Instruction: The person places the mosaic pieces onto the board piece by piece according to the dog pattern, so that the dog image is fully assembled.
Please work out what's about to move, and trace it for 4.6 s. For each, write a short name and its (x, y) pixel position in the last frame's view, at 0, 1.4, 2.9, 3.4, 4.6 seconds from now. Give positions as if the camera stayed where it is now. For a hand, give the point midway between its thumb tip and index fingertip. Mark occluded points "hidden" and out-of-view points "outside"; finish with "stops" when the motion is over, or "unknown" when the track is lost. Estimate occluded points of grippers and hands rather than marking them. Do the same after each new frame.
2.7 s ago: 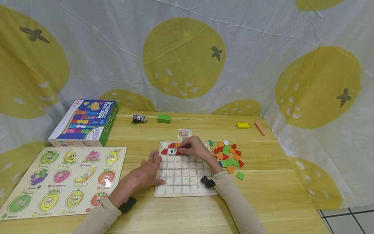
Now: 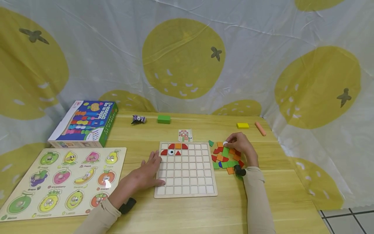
round white eye tile: (226, 144) (203, 145) (186, 152) stops
right hand: (222, 144) (200, 144) (183, 153) (183, 152) (218, 150)

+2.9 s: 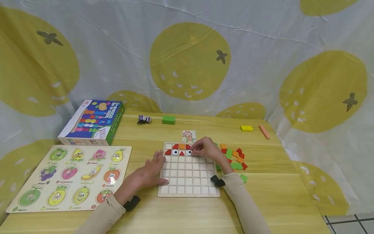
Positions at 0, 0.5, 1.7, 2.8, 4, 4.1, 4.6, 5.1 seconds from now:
red quarter-circle tile: (224, 151) (224, 151) (224, 151) (221, 149) (197, 152) stops
right hand: (187, 153) (187, 152) (221, 152) (217, 147) (195, 151) (194, 152) stops

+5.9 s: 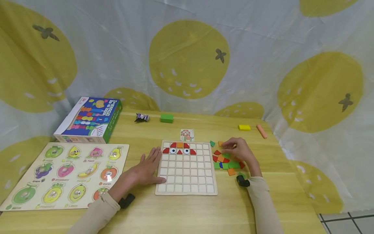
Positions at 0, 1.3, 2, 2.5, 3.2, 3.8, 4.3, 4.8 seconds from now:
green square tile: hidden (227, 151) (205, 151) (182, 157) (166, 157) stops
right hand: (219, 149) (225, 151) (202, 150) (179, 155) (163, 155) (163, 154) (167, 152) (187, 146)

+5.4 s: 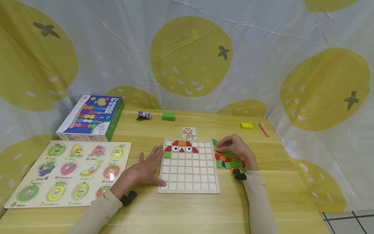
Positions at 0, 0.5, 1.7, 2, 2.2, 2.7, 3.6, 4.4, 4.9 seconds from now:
red quarter-circle tile: (219, 150) (219, 150) (217, 148) (209, 151) (198, 153) (178, 156) stops
right hand: (214, 149) (216, 151) (212, 148) (202, 149) (194, 150) (174, 153) (172, 153) (177, 153) (207, 145)

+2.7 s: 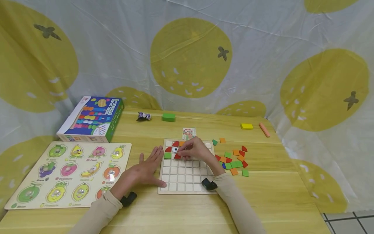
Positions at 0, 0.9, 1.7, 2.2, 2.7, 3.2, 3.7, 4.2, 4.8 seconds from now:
red quarter-circle tile: (244, 149) (244, 149) (244, 149) (244, 149) (244, 149) (244, 148) (244, 148) (243, 148) (230, 148)
right hand: (174, 154) (172, 154) (177, 154) (207, 146) (238, 145) (243, 150) (241, 149) (241, 150) (227, 148)

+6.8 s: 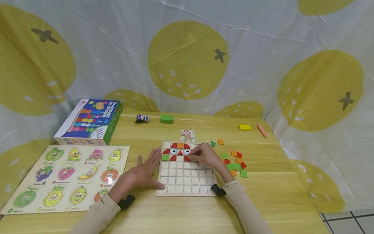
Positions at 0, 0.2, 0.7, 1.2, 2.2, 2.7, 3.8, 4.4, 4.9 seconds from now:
green square tile: (225, 156) (225, 156) (225, 156) (225, 156) (225, 156) (225, 156) (207, 156) (194, 158) (194, 157)
right hand: (184, 158) (185, 159) (185, 160) (185, 160) (223, 156) (223, 157) (204, 155) (192, 155) (193, 156)

